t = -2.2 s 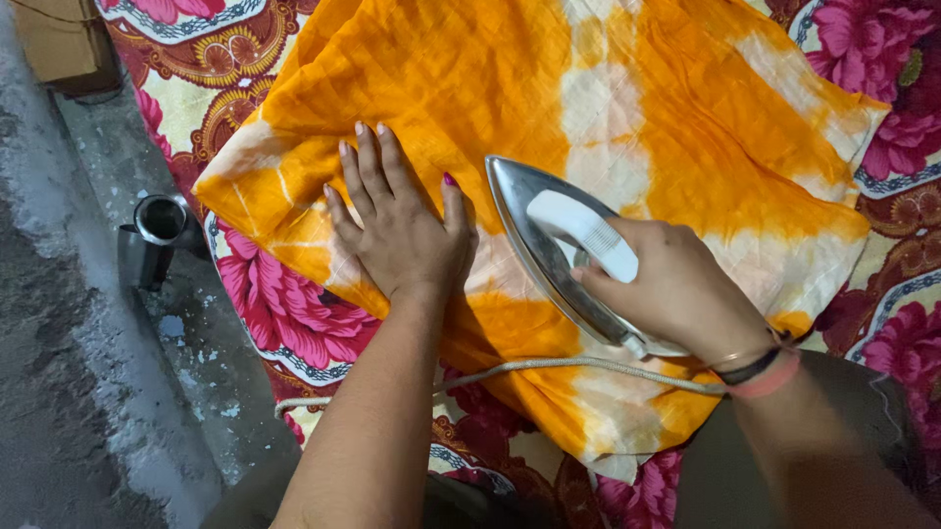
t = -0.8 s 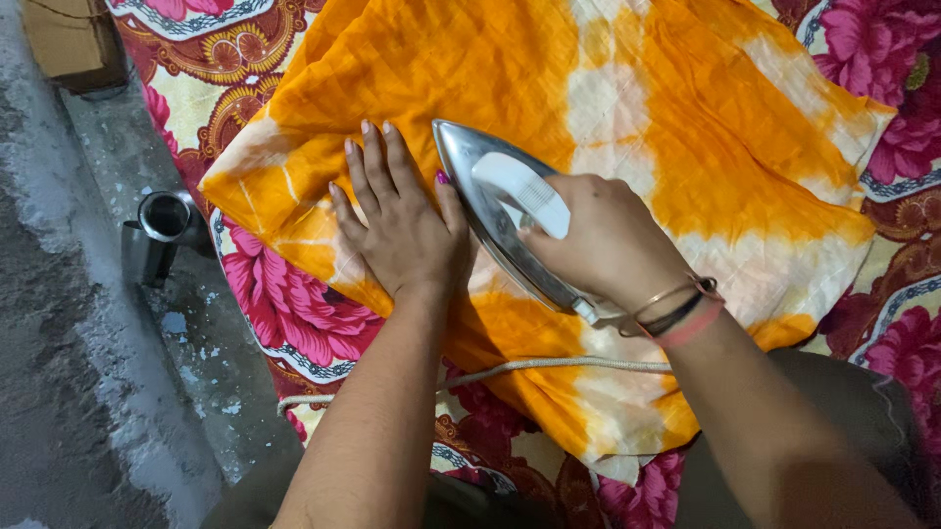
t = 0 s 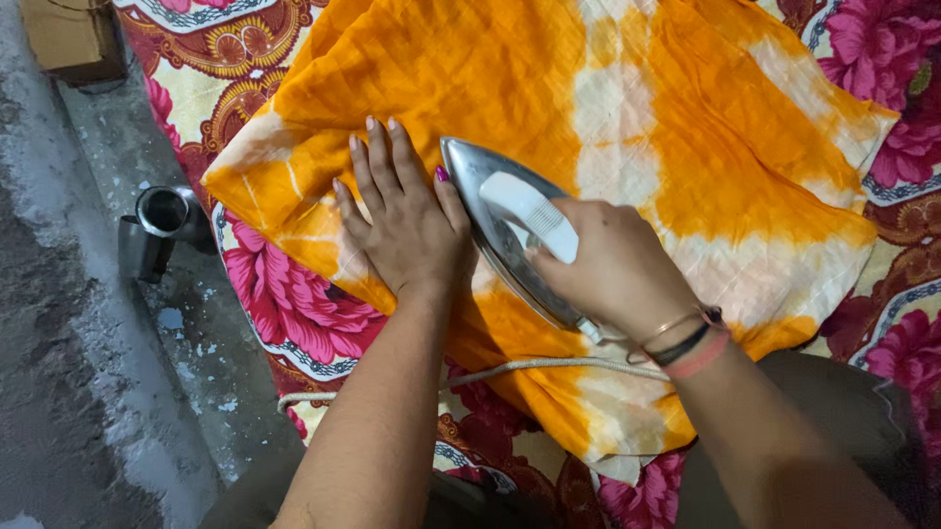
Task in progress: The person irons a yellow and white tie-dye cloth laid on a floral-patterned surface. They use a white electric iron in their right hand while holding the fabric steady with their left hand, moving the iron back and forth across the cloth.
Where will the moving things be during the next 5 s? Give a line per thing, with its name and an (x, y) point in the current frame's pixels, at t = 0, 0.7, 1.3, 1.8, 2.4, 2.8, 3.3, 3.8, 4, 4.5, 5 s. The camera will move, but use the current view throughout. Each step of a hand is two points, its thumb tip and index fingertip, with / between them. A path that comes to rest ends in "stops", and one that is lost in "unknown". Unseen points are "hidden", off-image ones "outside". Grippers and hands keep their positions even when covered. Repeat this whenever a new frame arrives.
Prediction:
white electric iron: (526, 238) (492, 172) (492, 155) (509, 159) (496, 124) (533, 157) (520, 118) (554, 147) (567, 160) (548, 118) (592, 172)
right hand: (530, 251)/(544, 224) (493, 184)/(513, 160) (491, 163)/(509, 134) (507, 168)/(525, 142) (501, 125)/(520, 104) (532, 162)/(553, 146) (523, 118)/(552, 96) (556, 155)/(577, 142) (566, 168)/(590, 153) (551, 123)/(576, 107) (596, 181)/(617, 176)

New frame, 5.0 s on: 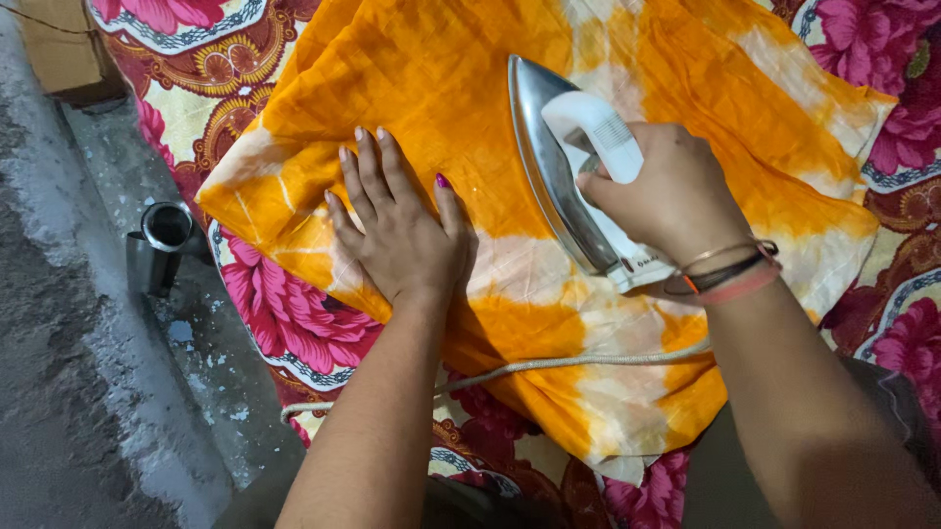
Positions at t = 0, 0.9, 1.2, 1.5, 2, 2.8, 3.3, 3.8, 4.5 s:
white electric iron: (581, 173) (616, 190) (600, 153) (597, 146) (629, 198) (639, 229) (615, 191) (631, 262) (594, 219)
right hand: (585, 182)/(606, 176) (609, 197)/(636, 203) (592, 154)/(620, 155) (595, 148)/(618, 149) (624, 205)/(650, 208) (638, 239)/(656, 237) (614, 200)/(640, 207) (631, 279)/(651, 274) (592, 234)/(614, 229)

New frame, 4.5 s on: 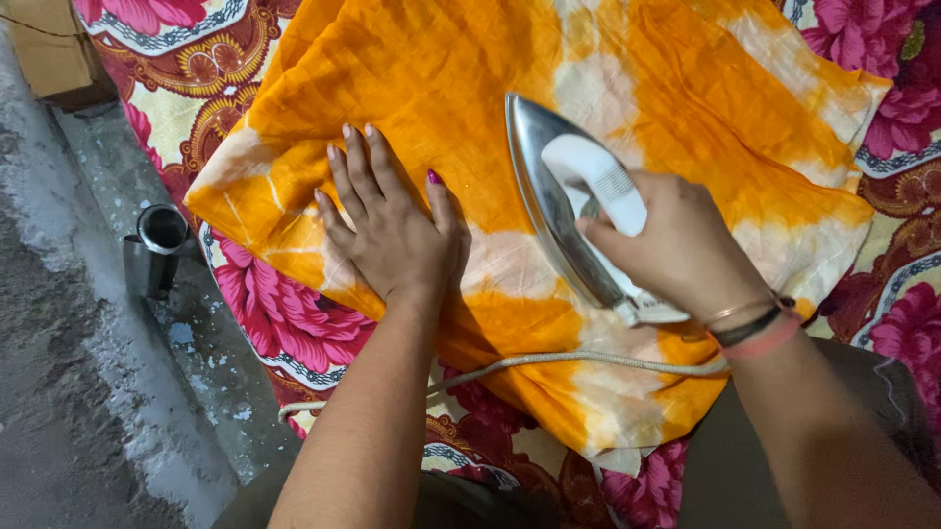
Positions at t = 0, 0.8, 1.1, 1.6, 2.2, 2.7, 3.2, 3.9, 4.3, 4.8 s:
white electric iron: (584, 212) (536, 225) (528, 224) (527, 257) (497, 221) (516, 257) (473, 189) (483, 204) (449, 147) (473, 181)
right hand: (582, 227)/(604, 221) (537, 236)/(546, 206) (527, 241)/(544, 216) (528, 272)/(544, 245) (503, 239)/(526, 218) (522, 272)/(539, 251) (477, 199)/(493, 178) (486, 215)/(502, 192) (457, 149)/(470, 130) (473, 191)/(491, 162)

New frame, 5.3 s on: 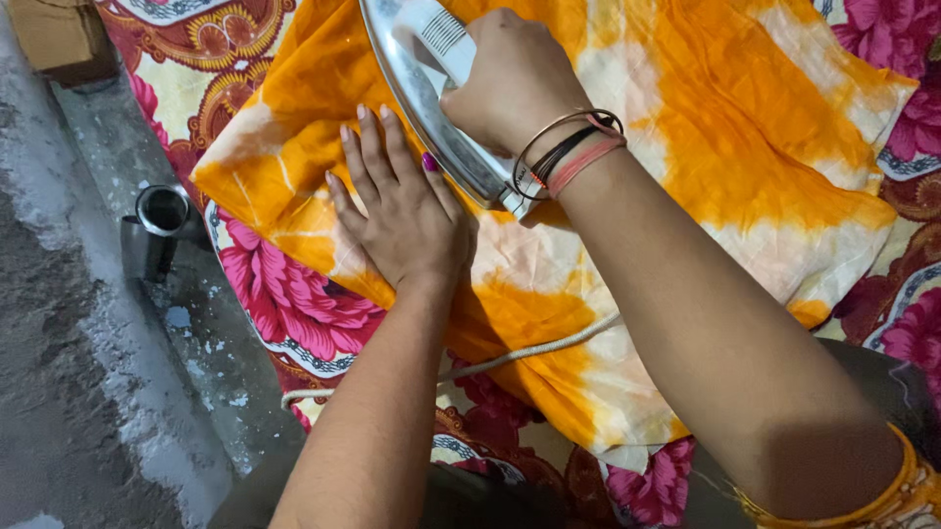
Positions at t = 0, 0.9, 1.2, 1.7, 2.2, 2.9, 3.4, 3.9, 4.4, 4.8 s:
white electric iron: (443, 91) (463, 82) (482, 103) (502, 93) (526, 96) (568, 110) (621, 152) (652, 161) (679, 157) (730, 212)
left hand: (433, 174)/(382, 110) (440, 165)/(400, 101) stops
right hand: (449, 88)/(469, 60) (474, 82)/(490, 47) (489, 101)/(510, 70) (507, 95)/(534, 71) (533, 104)/(558, 80) (573, 118)/(603, 102) (623, 161)/(648, 156) (656, 171)/(675, 162) (674, 160)/(701, 162) (725, 224)/(753, 223)

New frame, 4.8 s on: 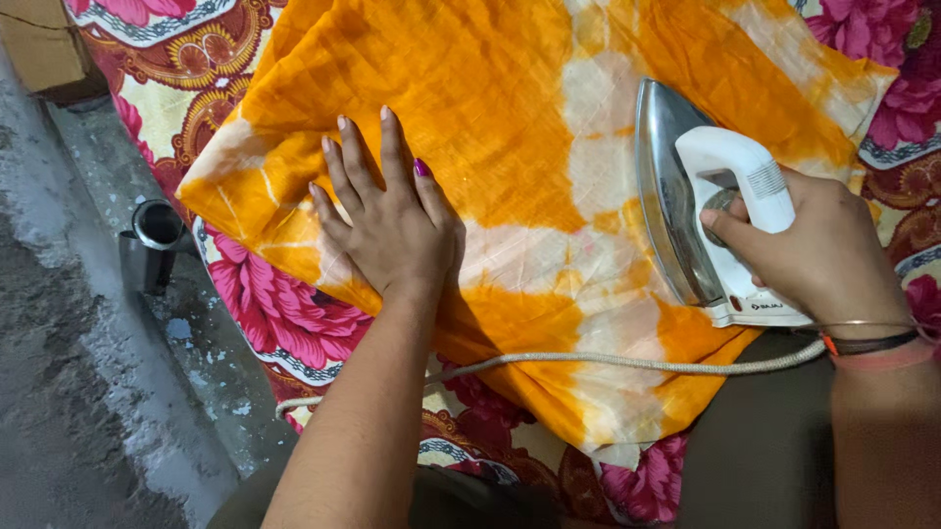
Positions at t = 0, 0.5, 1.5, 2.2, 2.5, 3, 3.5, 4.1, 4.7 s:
white electric iron: (712, 209) (707, 170) (643, 233) (599, 229) (578, 238) (558, 245) (571, 268) (581, 256) (587, 237)
right hand: (706, 220)/(735, 219) (701, 181)/(730, 185) (642, 257)/(674, 257) (603, 255)/(614, 232) (576, 261)/(582, 232) (559, 279)/(565, 245) (570, 310)/(558, 275) (580, 291)/(587, 260) (586, 261)/(604, 237)

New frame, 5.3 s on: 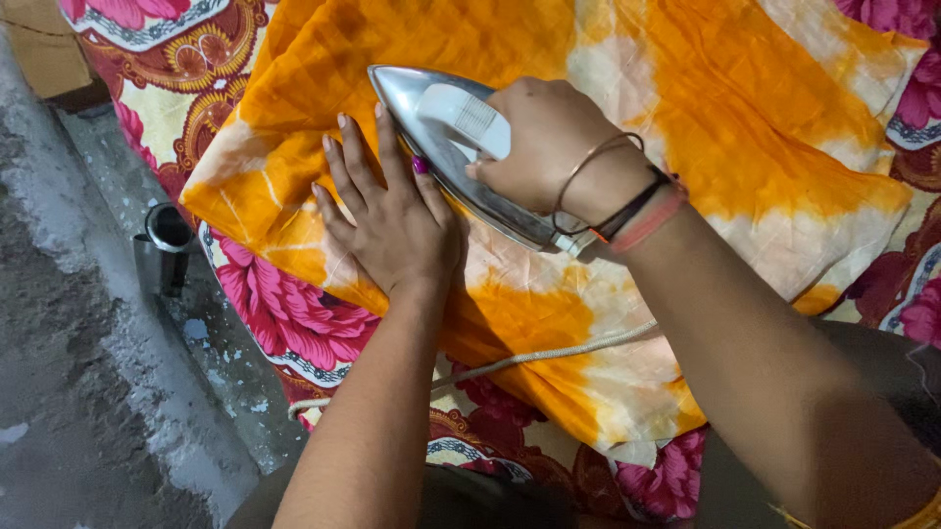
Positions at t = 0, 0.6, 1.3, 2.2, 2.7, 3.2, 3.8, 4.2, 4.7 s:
white electric iron: (472, 159) (524, 206) (507, 179) (521, 177) (534, 156) (546, 146) (574, 140) (594, 135) (624, 138)
left hand: (423, 171)/(377, 109) (423, 166)/(380, 109) (434, 177)/(383, 112) (460, 196)/(444, 112) (478, 201)/(453, 115) (496, 212)/(456, 117) (495, 216)/(455, 114) stops
right hand: (475, 168)/(500, 136) (531, 224)/(545, 191) (509, 210)/(481, 97) (529, 196)/(530, 107) (548, 158)/(551, 73) (560, 146)/(565, 65) (594, 139)/(599, 61) (618, 130)/(611, 71) (654, 125)/(630, 138)

